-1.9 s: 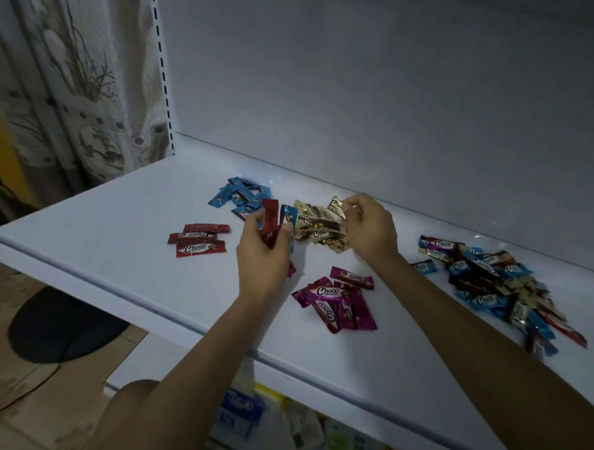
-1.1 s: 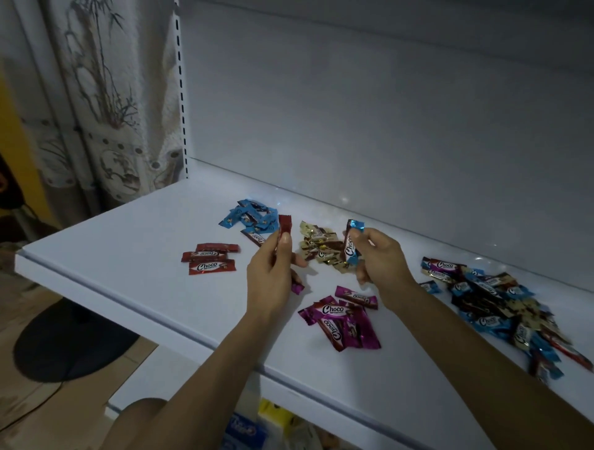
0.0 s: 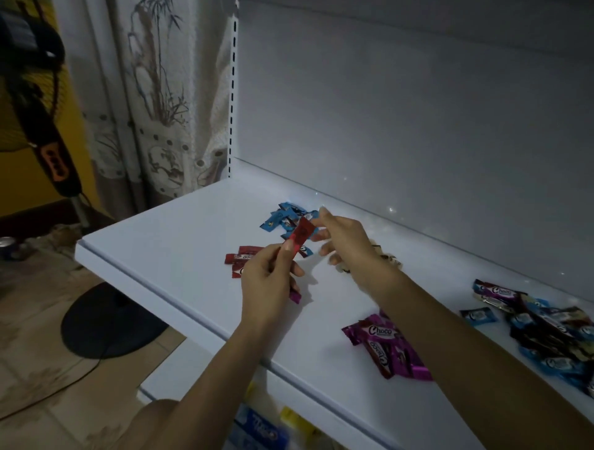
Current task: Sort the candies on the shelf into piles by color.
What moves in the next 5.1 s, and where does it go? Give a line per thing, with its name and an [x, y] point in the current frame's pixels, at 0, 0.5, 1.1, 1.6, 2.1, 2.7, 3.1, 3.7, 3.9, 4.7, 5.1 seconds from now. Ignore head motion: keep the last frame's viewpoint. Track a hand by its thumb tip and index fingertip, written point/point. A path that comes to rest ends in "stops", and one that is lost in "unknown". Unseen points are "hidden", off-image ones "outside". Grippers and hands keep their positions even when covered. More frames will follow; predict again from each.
red candy: [300, 235] [323, 256] [386, 267] [402, 293] [385, 282] [257, 271] stops
magenta candy: [294, 295] [302, 303] [314, 299] [335, 305] [320, 292] [313, 269] [309, 253] [336, 264] [347, 263] [412, 347] [412, 347]
gold candy: hidden hidden hidden hidden hidden [233, 296] [301, 274] [369, 267] hidden hidden hidden
left hand: [286, 240]/[304, 256] [313, 269]/[319, 248] [318, 247]/[326, 254] [343, 258]/[349, 263] [316, 248]/[328, 249] [217, 242]/[215, 258] [277, 237]/[294, 239] [335, 264]/[339, 246] [343, 267]/[347, 264] [443, 387]/[418, 292] [565, 425]/[534, 333]
right hand: [319, 211]/[309, 224] [336, 257]/[328, 246] [401, 265]/[400, 259] [417, 302]/[413, 288] [398, 296]/[396, 280] [268, 261]/[268, 250] [310, 286]/[311, 275] [379, 255]/[375, 252] [348, 273]/[348, 271] [453, 345]/[444, 338] [576, 386]/outside

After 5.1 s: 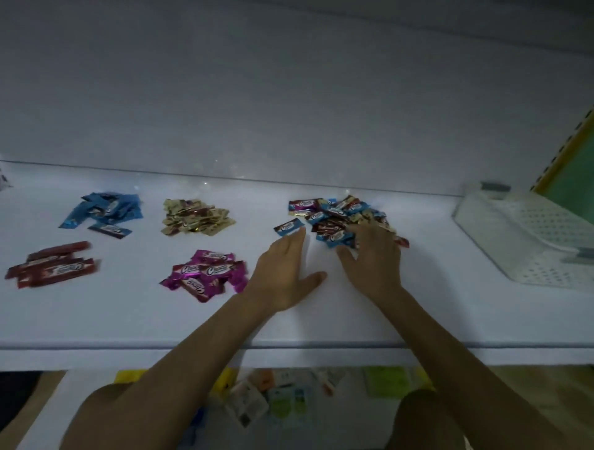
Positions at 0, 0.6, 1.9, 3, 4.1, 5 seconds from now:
gold candy: hidden hidden [351, 204] [221, 190] hidden hidden
gold candy: hidden hidden hidden [128, 195] [147, 190] hidden
blue candy: hidden hidden hidden hidden [129, 224] [134, 214]
gold candy: hidden hidden hidden [95, 220] [113, 236] [115, 236]
left hand: [326, 271]/[303, 222] [349, 251]/[309, 207] [330, 213]/[331, 210] [131, 187]/[136, 191] [142, 217]/[133, 206] [143, 217]/[148, 213]
right hand: [338, 245]/[349, 227] [344, 225]/[349, 216] [364, 213]/[359, 206] [218, 193]/[215, 198] [152, 204]/[154, 200] [193, 201]/[194, 195]

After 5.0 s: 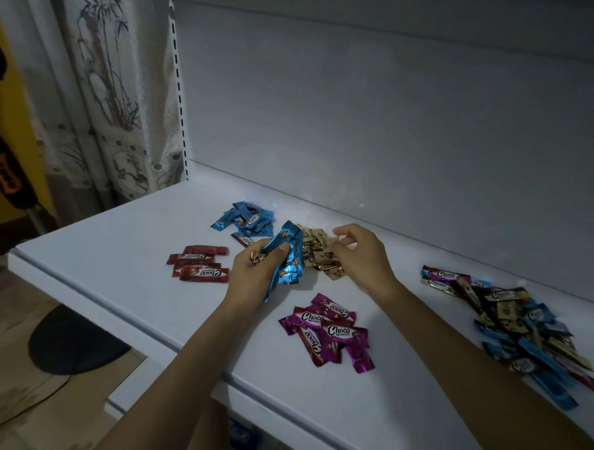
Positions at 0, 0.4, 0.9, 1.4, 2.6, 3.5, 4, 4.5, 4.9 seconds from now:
blue candy: [292, 254] [298, 241] [278, 226] hidden hidden hidden hidden hidden hidden
blue candy: [278, 239] [281, 238] [234, 247] [233, 237] hidden hidden hidden hidden hidden
blue candy: hidden [292, 278] [238, 291] [230, 290] [236, 272] [299, 275] [247, 204] hidden hidden
blue candy: hidden hidden hidden hidden hidden [226, 269] [218, 271] [208, 273] [251, 235]
gold candy: [257, 256] [262, 259] [211, 261] [196, 264] [201, 259] [208, 258] [222, 259] [224, 254] [226, 251]
left hand: [286, 245]/[290, 242] [284, 248]/[299, 245] [233, 245]/[239, 249] [218, 248]/[227, 240] [221, 244]/[224, 243] [225, 242]/[235, 249] [228, 254]/[222, 239] [196, 230]/[231, 244] [219, 247]/[229, 241]
right hand: [331, 239]/[332, 232] [295, 245]/[300, 255] [282, 235]/[283, 242] [263, 205]/[256, 217] [227, 220]/[228, 241] [315, 273]/[303, 264] [255, 222]/[247, 216] [211, 265]/[218, 250] [265, 224]/[271, 231]

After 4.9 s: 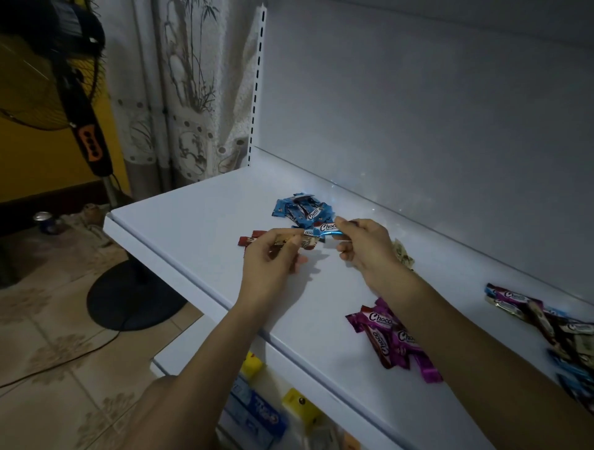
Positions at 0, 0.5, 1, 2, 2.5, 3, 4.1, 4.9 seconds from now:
blue candy: [326, 229] [307, 220] hidden hidden hidden hidden hidden hidden
gold candy: [302, 241] [308, 242] [393, 234] hidden hidden hidden hidden hidden
gold candy: hidden hidden hidden hidden hidden hidden [391, 266] [345, 266]
red candy: hidden hidden hidden hidden hidden hidden [351, 240] [318, 244]
red candy: hidden hidden hidden hidden hidden outside [366, 265] [332, 269]
left hand: [296, 237]/[304, 232] [295, 235]/[311, 233] [361, 297]/[347, 265] outside outside outside [369, 223]/[371, 235] [334, 231]/[334, 239]
right hand: [335, 219]/[340, 227] [326, 212]/[318, 223] [399, 240]/[397, 237] outside outside outside [417, 267]/[403, 263] [337, 278]/[349, 274]

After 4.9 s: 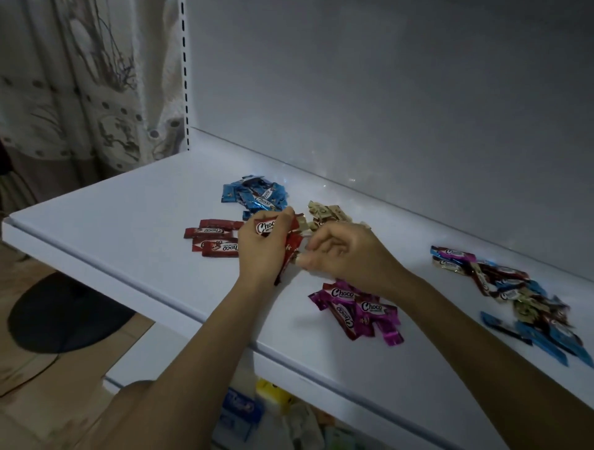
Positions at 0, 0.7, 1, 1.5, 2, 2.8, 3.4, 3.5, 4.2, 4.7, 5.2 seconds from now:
gold candy: [303, 245] [356, 210] [355, 225] hidden hidden hidden hidden hidden hidden hidden hidden
red candy: [272, 225] [278, 228] [280, 228] [280, 229] [314, 216] [235, 226] [240, 232] stops
gold candy: [302, 224] [308, 227] [309, 228] [313, 230] [317, 233] [255, 232] [270, 236] [286, 223] [354, 220] hidden hidden
blue candy: hidden hidden hidden hidden hidden [211, 224] [219, 219] [233, 221] [317, 231] [302, 226] [294, 180]
red candy: [290, 251] [293, 253] [294, 253] [298, 255] [301, 260] [202, 252] [207, 251] [225, 241] [305, 255] [301, 253] [308, 254]
left hand: [288, 210]/[289, 219] [294, 209]/[294, 216] [296, 208]/[296, 216] [298, 209]/[310, 223] [306, 211]/[311, 226] [189, 204]/[212, 220] [202, 218]/[217, 209] [225, 212]/[226, 193] [300, 225]/[313, 224] [300, 221]/[303, 207] [291, 219]/[293, 213]
right hand: [295, 259]/[307, 253] [363, 216]/[367, 218] [367, 224]/[352, 220] [303, 228]/[301, 223] [324, 219]/[322, 218] [246, 227]/[247, 230] [271, 215]/[265, 219] [299, 214]/[295, 209] [364, 213]/[357, 215] [312, 218]/[308, 227] [305, 175]/[300, 177]

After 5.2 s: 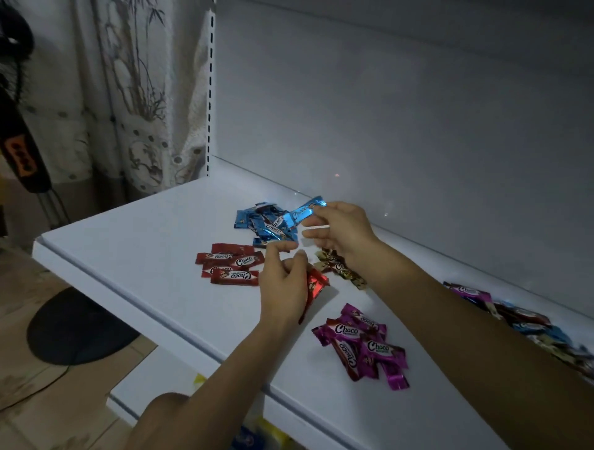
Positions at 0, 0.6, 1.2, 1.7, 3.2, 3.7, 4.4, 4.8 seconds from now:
red candy: [314, 287] [316, 285] [314, 286] [321, 265] [259, 290] [265, 280] hidden hidden
gold candy: hidden hidden [340, 291] [348, 262] hidden hidden hidden hidden
blue candy: hidden hidden hidden hidden [222, 268] [291, 229] hidden hidden
left hand: [298, 251]/[300, 246] [300, 246]/[310, 242] [296, 246]/[312, 253] [314, 245]/[317, 270] [208, 249]/[218, 241] [290, 279]/[272, 235] [261, 262]/[251, 258] [290, 265]/[284, 260]
right hand: [314, 209]/[310, 209] [314, 253]/[302, 264] [323, 289]/[329, 285] [358, 251]/[360, 251] [265, 277]/[258, 274] [292, 236]/[290, 243] [275, 249]/[265, 238] [346, 277]/[335, 274]

